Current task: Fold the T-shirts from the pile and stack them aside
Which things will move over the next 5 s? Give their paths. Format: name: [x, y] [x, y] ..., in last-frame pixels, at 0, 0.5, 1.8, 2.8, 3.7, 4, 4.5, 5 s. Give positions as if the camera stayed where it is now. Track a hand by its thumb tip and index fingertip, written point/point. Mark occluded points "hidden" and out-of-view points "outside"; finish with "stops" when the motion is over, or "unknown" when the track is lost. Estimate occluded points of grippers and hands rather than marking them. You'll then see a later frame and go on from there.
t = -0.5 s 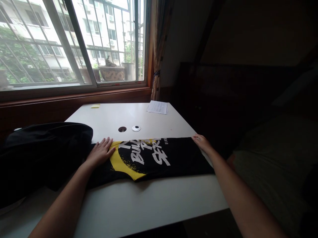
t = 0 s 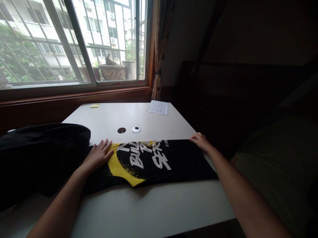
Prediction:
left hand: [113, 151]/[112, 141] [113, 151]/[112, 141] [112, 151]/[113, 142] [113, 151]/[113, 142] [147, 184]/[156, 175] [143, 179]/[151, 178] [144, 180]/[150, 179] [140, 178]/[143, 180]
right hand: [190, 139]/[190, 140] [182, 137]/[180, 133] [204, 159]/[206, 160] [209, 165]/[215, 171] [158, 174]/[157, 156] [162, 180]/[158, 163] [158, 186]/[157, 184] [158, 185]/[158, 184]

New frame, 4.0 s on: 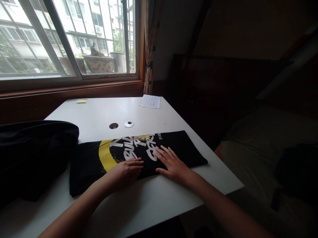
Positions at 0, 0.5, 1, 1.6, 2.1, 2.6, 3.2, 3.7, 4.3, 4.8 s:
left hand: [138, 172]/[146, 170] [139, 173]/[146, 171] [135, 171]/[138, 173] [135, 176]/[138, 177] [132, 183]/[130, 188] [130, 178]/[129, 184] [130, 176]/[130, 183] [130, 176]/[130, 184] [127, 167]/[132, 165] [112, 149]/[116, 144]
right hand: [157, 171]/[153, 155] [153, 176]/[153, 175] [153, 176]/[153, 175] [153, 175]/[154, 176] [158, 176]/[157, 176] [161, 179]/[158, 179] [136, 170]/[133, 155] [170, 158]/[168, 144] [193, 151]/[194, 143] [200, 150]/[202, 149]

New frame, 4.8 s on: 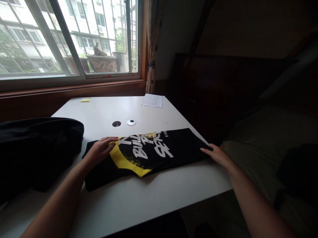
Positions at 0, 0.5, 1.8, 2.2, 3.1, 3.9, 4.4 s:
black T-shirt with yellow and white print: [148, 153] [156, 152] [142, 156] [142, 158] [142, 158] [141, 164] [139, 164]
left hand: [115, 145]/[119, 141] [110, 145]/[110, 136] [126, 164]/[134, 157] [118, 146]/[117, 134] [118, 144]/[115, 135] [116, 149]/[117, 144] [112, 148]/[113, 146]
right hand: [201, 148]/[203, 147] [197, 125]/[201, 123] [164, 160]/[162, 151] [175, 152]/[170, 145] [139, 178]/[138, 177] [141, 187]/[139, 183] [141, 147]/[140, 136]

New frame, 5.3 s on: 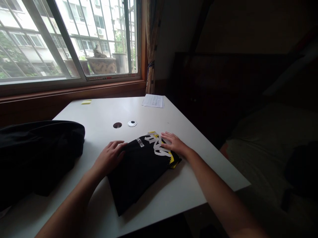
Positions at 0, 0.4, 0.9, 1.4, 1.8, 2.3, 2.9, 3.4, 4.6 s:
black T-shirt with yellow and white print: [142, 165] [142, 166] [140, 165] [135, 159] [134, 163] [159, 163] [158, 173] stops
left hand: [123, 152]/[128, 145] [127, 158]/[131, 147] [118, 152]/[118, 143] [113, 148]/[113, 142] [109, 156]/[111, 146] [137, 188]/[141, 183] [122, 151]/[123, 145] [123, 149]/[124, 145] [136, 158]/[136, 144]
right hand: [161, 145]/[160, 135] [161, 147]/[160, 135] [167, 154]/[161, 143] [162, 143]/[159, 138] [160, 157]/[156, 154] [164, 138]/[160, 133] [155, 148]/[151, 141] [155, 148]/[152, 142] [160, 140]/[158, 138]

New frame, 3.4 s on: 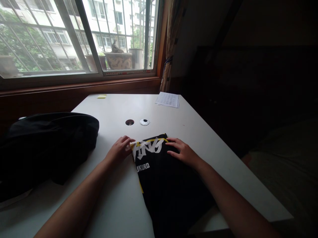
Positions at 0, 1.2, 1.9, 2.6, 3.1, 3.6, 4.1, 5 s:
black T-shirt with yellow and white print: [170, 180] [170, 180] [169, 179] [169, 178] [166, 178] [147, 167] [142, 164] [156, 138]
left hand: [134, 148]/[135, 144] [147, 160]/[148, 145] [146, 159]/[147, 144] [134, 145]/[133, 143] [134, 145]/[133, 141] [119, 138]/[119, 137] [111, 138]/[114, 136] [136, 161]/[144, 160]
right hand: [169, 152]/[165, 145] [175, 144]/[172, 141] [165, 139]/[162, 132] [167, 139]/[165, 133] [166, 142]/[164, 134] [167, 143]/[164, 135] [152, 197]/[147, 185] [163, 148]/[157, 139]

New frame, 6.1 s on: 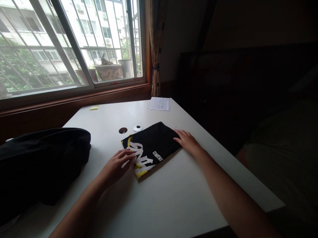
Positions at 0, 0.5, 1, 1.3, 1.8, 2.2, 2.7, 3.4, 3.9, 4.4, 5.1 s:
black T-shirt with yellow and white print: [152, 147] [155, 150] [157, 160] [157, 160] [152, 162] [157, 165] [169, 161] [182, 150] [193, 151] [207, 153] [203, 147]
left hand: [132, 162]/[138, 159] [132, 162]/[136, 160] [137, 166]/[144, 161] [133, 161]/[140, 156] [130, 160]/[131, 154] [136, 171]/[133, 170] [132, 159]/[130, 162] [132, 156]/[133, 161] [132, 158]/[133, 161] [132, 160]/[134, 161] [131, 161]/[134, 162]
right hand: [175, 138]/[174, 130] [180, 136]/[182, 135] [176, 136]/[178, 133] [181, 133]/[182, 134] [171, 140]/[178, 151] [173, 151]/[180, 155] [180, 147]/[184, 149] [154, 152]/[154, 142] [168, 149]/[165, 140] [179, 153]/[175, 144] [174, 144]/[173, 136]

